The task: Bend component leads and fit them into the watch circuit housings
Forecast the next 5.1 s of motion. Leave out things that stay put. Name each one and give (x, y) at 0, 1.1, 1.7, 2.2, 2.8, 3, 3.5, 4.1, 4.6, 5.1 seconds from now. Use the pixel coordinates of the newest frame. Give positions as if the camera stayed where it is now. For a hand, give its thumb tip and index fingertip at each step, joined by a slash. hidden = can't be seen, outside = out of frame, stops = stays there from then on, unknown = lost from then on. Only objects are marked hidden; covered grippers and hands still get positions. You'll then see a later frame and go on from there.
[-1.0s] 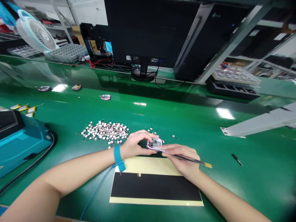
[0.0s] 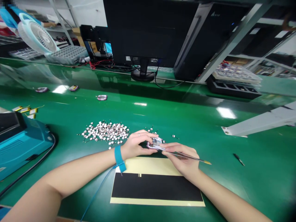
watch circuit housing: (155, 144) (149, 102) (146, 100) stops
metal tweezers with yellow end: (186, 156) (157, 185) (154, 184) (159, 165) (169, 139) (152, 164) (146, 173) (144, 174) (145, 175) (143, 179)
small white component with leads: hidden hidden hidden hidden hidden hidden (134, 140) (136, 141) (150, 143) (153, 149)
left hand: (158, 151)/(153, 146) (146, 110)/(141, 109) (146, 104)/(147, 96) (134, 142)/(137, 138) (134, 144)/(130, 143) (136, 142)/(133, 143) (133, 143)/(134, 138) (136, 140)/(136, 142) (149, 144)/(153, 144) (152, 150)/(160, 148)
right hand: (164, 152)/(165, 152) (147, 203)/(144, 194) (150, 206)/(143, 188) (155, 182)/(150, 173) (165, 147)/(162, 148) (158, 163)/(153, 162) (148, 166)/(146, 163) (147, 166)/(146, 163) (147, 167)/(144, 160) (148, 166)/(148, 168)

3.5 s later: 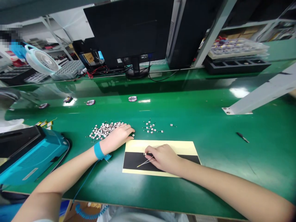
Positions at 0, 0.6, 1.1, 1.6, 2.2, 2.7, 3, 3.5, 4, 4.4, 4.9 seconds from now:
metal tweezers with yellow end: (147, 162) (146, 163) (147, 164) (146, 167) (167, 134) (164, 137) (163, 136) (162, 135) (163, 131) (163, 132) (159, 139)
small white component with leads: (133, 134) (136, 136) (147, 135) (151, 139) (150, 137) (150, 139) stops
left hand: (133, 137)/(134, 133) (135, 134)/(136, 136) (146, 135)/(150, 135) (150, 140)/(156, 138) (150, 140)/(153, 131) (150, 141)/(151, 134) (150, 142)/(151, 135) (150, 143)/(149, 138) (151, 143)/(148, 138) (151, 143)/(147, 135) (151, 144)/(149, 139)
right hand: (148, 155)/(147, 153) (148, 155)/(147, 154) (148, 156)/(145, 151) (149, 156)/(149, 157) (153, 137)/(154, 140) (152, 140)/(153, 142) (151, 140)/(154, 142) (151, 141)/(154, 143) (150, 140)/(157, 142) (150, 140)/(154, 143) (152, 142)/(155, 144)

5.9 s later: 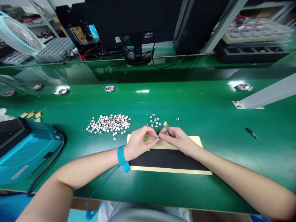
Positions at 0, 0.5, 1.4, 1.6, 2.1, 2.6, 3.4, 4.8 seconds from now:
metal tweezers with yellow end: (169, 130) (169, 134) (164, 136) (164, 137) (164, 139) (163, 140) (155, 160) (153, 158)
small white component with leads: (158, 136) (158, 136) (163, 128) (167, 125) stops
small white component with leads: hidden hidden hidden hidden (133, 123) (135, 121) (158, 136) (157, 129)
left hand: (158, 140)/(155, 136) (157, 140)/(159, 134) (129, 120)/(130, 121) (128, 119)/(131, 120) (130, 119)/(133, 120) (134, 120)/(135, 122) (158, 134)/(160, 138) (157, 131)/(163, 127)
right hand: (158, 135)/(161, 139) (158, 135)/(162, 140) (162, 131)/(167, 136) (162, 131)/(167, 137) (161, 133)/(165, 138) (160, 135)/(165, 139) (157, 157)/(160, 157) (161, 154)/(150, 149)

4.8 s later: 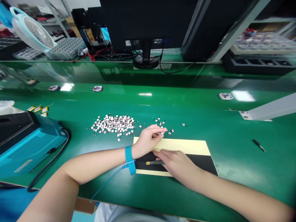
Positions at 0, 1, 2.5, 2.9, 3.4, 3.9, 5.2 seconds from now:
metal tweezers with yellow end: (157, 163) (157, 160) (174, 134) (173, 134) (175, 131) (173, 132) (161, 164)
left hand: (163, 135)/(169, 131) (163, 135)/(165, 134) (161, 138)/(165, 134) (162, 139)/(165, 133) (162, 139)/(164, 133) (162, 141)/(165, 134) (146, 126)/(151, 130)
right hand: (165, 159)/(154, 153) (163, 161)/(154, 154) (163, 138)/(163, 140) (162, 138)/(163, 140) (163, 137)/(172, 141) (163, 139)/(165, 139) (158, 157)/(157, 157)

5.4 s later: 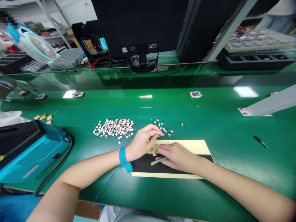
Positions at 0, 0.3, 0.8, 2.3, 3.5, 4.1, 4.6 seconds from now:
metal tweezers with yellow end: (160, 160) (157, 162) (154, 162) (173, 132) (174, 130) (179, 127) (160, 158)
yellow sheet of black adhesive pads: (172, 159) (172, 159) (174, 160) (173, 166) stops
small white component with leads: (160, 136) (161, 135) (162, 138) (162, 138) (162, 138) (167, 134) (169, 135)
left hand: (156, 133)/(164, 136) (160, 136)/(165, 135) (162, 138)/(165, 138) (160, 139)/(161, 134) (161, 140)/(161, 134) (156, 140)/(160, 133) (132, 132)/(131, 130)
right hand: (160, 159)/(157, 156) (159, 159)/(154, 152) (160, 160)/(154, 157) (161, 138)/(162, 141) (162, 136)/(166, 137) (166, 133)/(170, 134) (158, 165)/(165, 164)

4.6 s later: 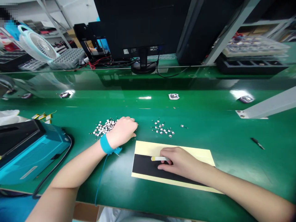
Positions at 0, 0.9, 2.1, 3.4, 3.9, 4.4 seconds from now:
metal tweezers with yellow end: (161, 158) (161, 157) (160, 160) (173, 135) (170, 136) (173, 135)
yellow sheet of black adhesive pads: (175, 166) (180, 161) (180, 159) (180, 162) stops
small white component with leads: hidden hidden (143, 127) (162, 140) (163, 142) (163, 143)
left hand: (133, 133)/(132, 131) (145, 130)/(146, 127) (140, 124)/(143, 126) (162, 140)/(160, 142) (162, 143)/(160, 143) (164, 146)/(161, 144)
right hand: (159, 166)/(166, 165) (162, 163)/(160, 153) (163, 161)/(163, 157) (165, 140)/(165, 144) (162, 141)/(165, 145) (161, 144)/(167, 147)

